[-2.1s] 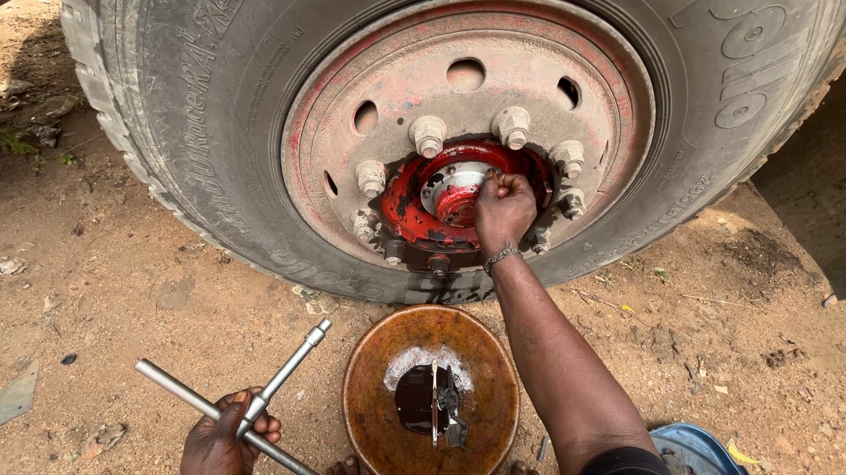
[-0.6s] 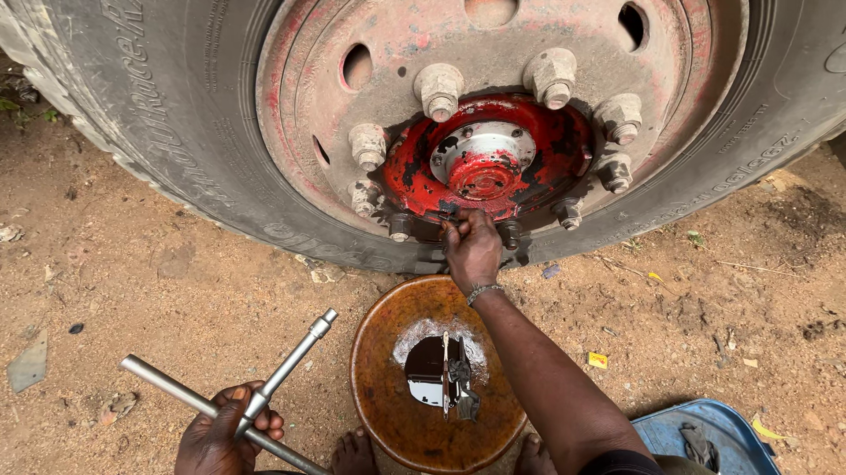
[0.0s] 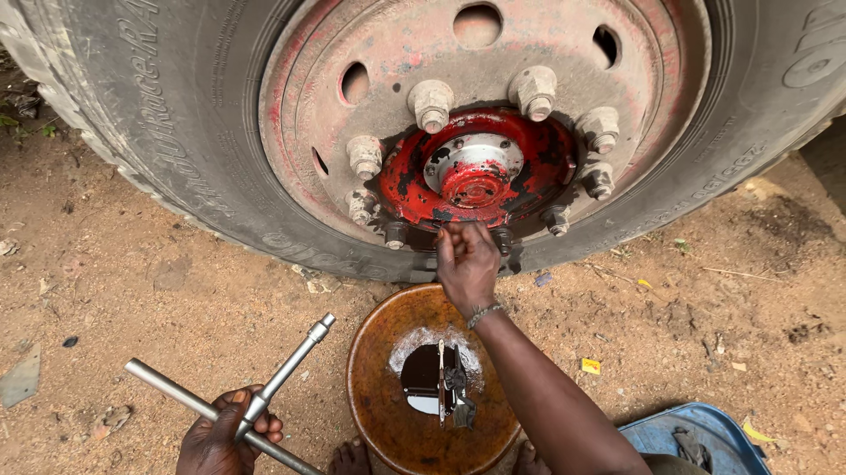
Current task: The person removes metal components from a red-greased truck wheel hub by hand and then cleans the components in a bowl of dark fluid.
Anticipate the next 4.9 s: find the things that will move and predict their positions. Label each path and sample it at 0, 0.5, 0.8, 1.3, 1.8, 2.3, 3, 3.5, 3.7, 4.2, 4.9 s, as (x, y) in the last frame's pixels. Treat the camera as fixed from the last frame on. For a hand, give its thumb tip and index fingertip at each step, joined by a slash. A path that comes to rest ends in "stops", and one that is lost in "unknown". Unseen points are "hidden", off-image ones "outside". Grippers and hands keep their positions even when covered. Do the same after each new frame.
small dark hub bolt: (446, 227) (456, 145) (460, 146) (461, 151) stops
right hand: (446, 231)/(448, 234) (453, 151)/(473, 153) (461, 155)/(473, 160) (459, 161)/(469, 159) stops

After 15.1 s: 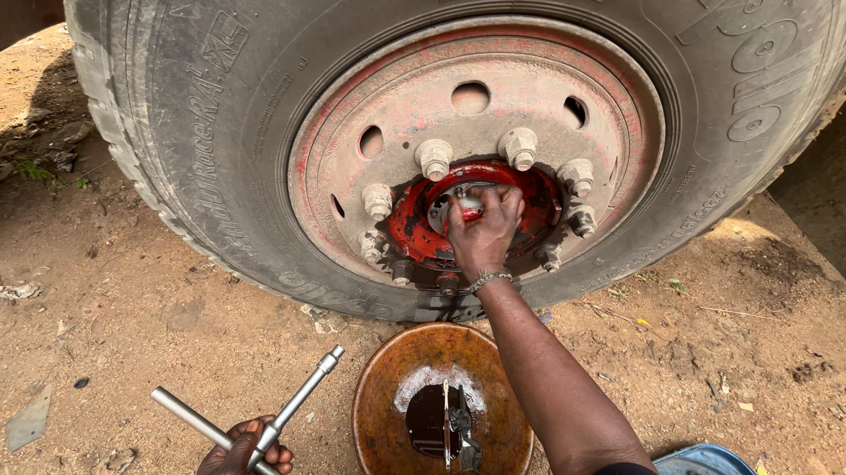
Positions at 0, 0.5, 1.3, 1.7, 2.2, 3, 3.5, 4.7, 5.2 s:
right hand: (453, 201)/(470, 197) (452, 197)/(468, 196) (455, 202)/(468, 200) (455, 200)/(468, 201) (455, 202)/(471, 194) (451, 202)/(469, 198) (453, 202)/(469, 199) (475, 258)/(479, 251) (473, 258)/(480, 251)

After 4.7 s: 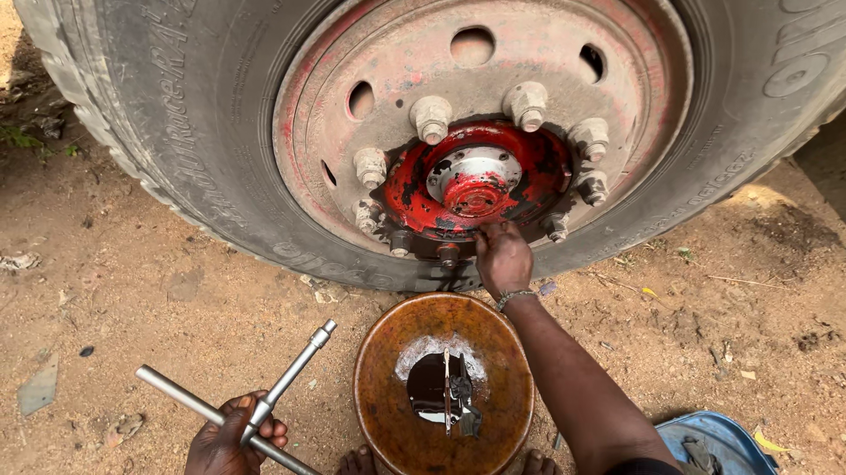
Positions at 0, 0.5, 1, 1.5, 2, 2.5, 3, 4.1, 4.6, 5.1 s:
silver T-handle socket wrench: (259, 416) (258, 411) (249, 411) (246, 409) (316, 398) (518, 361) (650, 435) hidden hidden hidden
small dark hub bolt: hidden (483, 231) (500, 259) (497, 289) (491, 318) (481, 365) (425, 262) (434, 187) (429, 182) (428, 192)
left hand: (246, 401)/(263, 401) (247, 399)/(266, 398) (237, 399)/(259, 398) (235, 396)/(251, 394) (305, 382)/(322, 383) (478, 379)/(469, 368) (423, 272)/(427, 270) (429, 193)/(430, 205) (425, 193)/(427, 202) (423, 199)/(431, 201)
right hand: (479, 236)/(484, 228) (477, 236)/(485, 228) (498, 276)/(499, 274) (495, 297)/(498, 299) (403, 371)/(395, 373) (541, 345)/(508, 348) (675, 403)/(685, 415) (497, 204)/(483, 217) (496, 203)/(483, 213) (504, 205)/(490, 212)

